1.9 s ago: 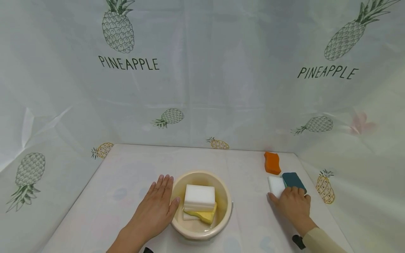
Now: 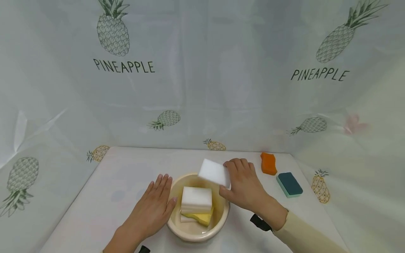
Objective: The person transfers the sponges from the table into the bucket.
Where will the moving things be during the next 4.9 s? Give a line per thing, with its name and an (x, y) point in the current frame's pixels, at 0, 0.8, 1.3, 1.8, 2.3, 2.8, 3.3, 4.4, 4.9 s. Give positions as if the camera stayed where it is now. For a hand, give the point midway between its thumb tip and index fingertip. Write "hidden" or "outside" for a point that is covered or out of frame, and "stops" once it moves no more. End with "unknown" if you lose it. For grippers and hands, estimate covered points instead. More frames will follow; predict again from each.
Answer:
white sponge: (215, 174) (208, 185) (203, 188) (199, 189) (196, 191) (194, 197) (195, 220) stops
right hand: (225, 178) (217, 190) (213, 192) (210, 192) (206, 192) (205, 199) (205, 211) (288, 187) (297, 195)

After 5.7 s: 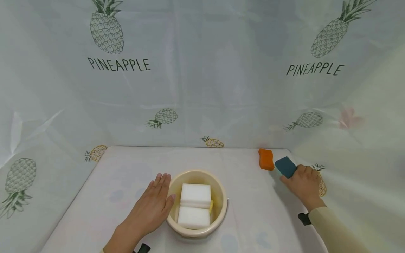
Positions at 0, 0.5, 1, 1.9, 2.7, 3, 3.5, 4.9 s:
blue-green sponge: (287, 169) (271, 161) (256, 158) (216, 168) (205, 186) (200, 200) stops
cream plastic bucket: (196, 204) (196, 204) (196, 204) (200, 198) (200, 193) stops
right hand: (295, 178) (280, 167) (264, 162) (224, 172) (210, 192) (208, 196) (212, 189) (270, 166)

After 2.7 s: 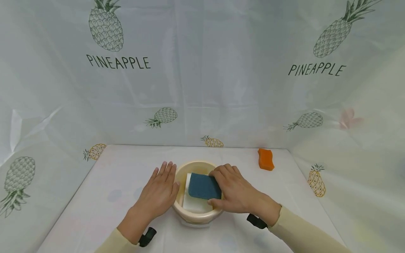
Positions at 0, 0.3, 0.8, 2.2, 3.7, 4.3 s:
blue-green sponge: (204, 186) (199, 200) stops
orange sponge: (266, 160) (266, 160) (266, 160) (265, 157) (217, 156) hidden
right hand: (209, 192) (207, 196) (212, 189) (270, 166) (229, 162) unknown

